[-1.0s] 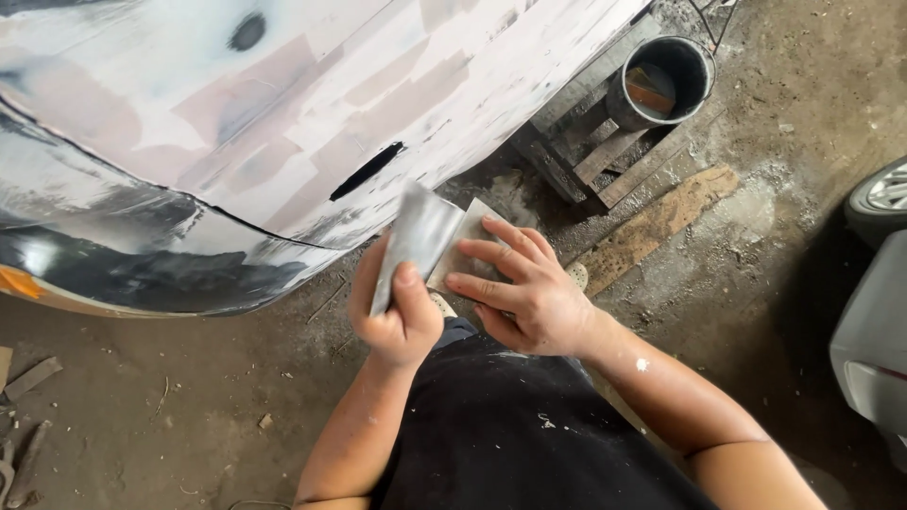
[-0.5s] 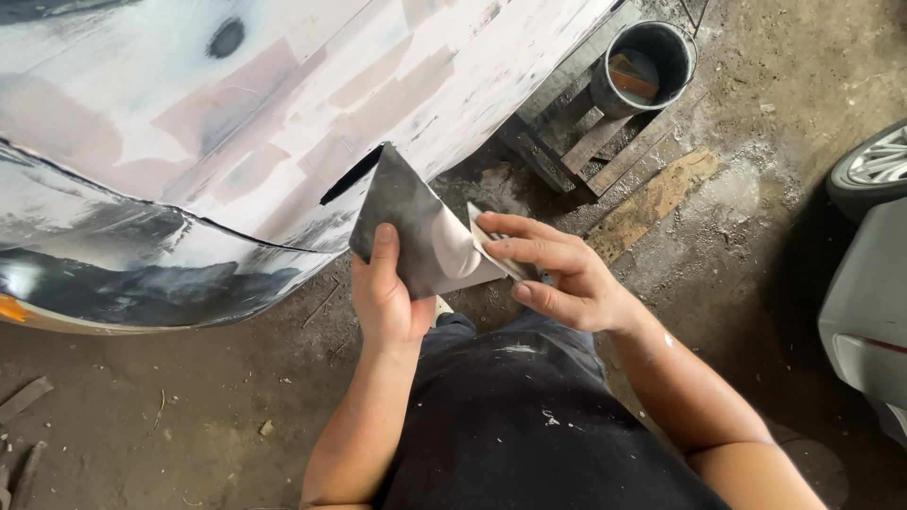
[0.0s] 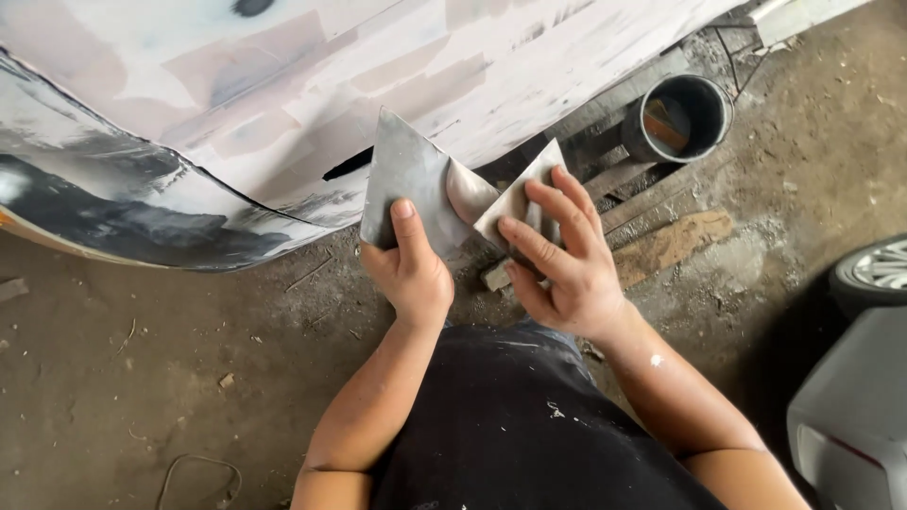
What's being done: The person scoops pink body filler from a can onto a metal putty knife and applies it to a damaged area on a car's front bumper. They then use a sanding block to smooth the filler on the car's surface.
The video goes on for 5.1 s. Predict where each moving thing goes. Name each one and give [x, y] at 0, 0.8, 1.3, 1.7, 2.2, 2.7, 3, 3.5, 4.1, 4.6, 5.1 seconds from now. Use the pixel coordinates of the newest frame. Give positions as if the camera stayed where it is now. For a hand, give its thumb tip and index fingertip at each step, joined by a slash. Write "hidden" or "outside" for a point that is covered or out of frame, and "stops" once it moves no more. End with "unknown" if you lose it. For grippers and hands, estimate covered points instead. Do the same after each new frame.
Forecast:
large metal putty spreader: [418, 191] [312, 240] [329, 237] [338, 237] [348, 240] [349, 240] [356, 239] [359, 231] [360, 231] [377, 226] [459, 217]
small metal putty spreader: [524, 205] [471, 73] [501, 84] [505, 48] [532, 36] [522, 69] [498, 35] [491, 112] [486, 66] [486, 127] [560, 206]
left hand: [398, 210]/[409, 193] [281, 260]/[257, 223] [296, 251]/[277, 217] [306, 249]/[291, 217] [315, 250]/[298, 215] [314, 250]/[303, 217] [321, 249]/[308, 214] [326, 242]/[317, 206] [320, 242]/[319, 209] [346, 241]/[341, 209] [451, 231]/[457, 205]
right hand: [513, 265]/[498, 222] [456, 129]/[440, 82] [488, 142]/[478, 95] [488, 105]/[474, 56] [516, 94]/[506, 42] [508, 123]/[493, 78] [485, 101]/[468, 49] [493, 168]/[467, 129] [471, 135]/[460, 83] [487, 169]/[472, 126] [553, 259]/[535, 210]

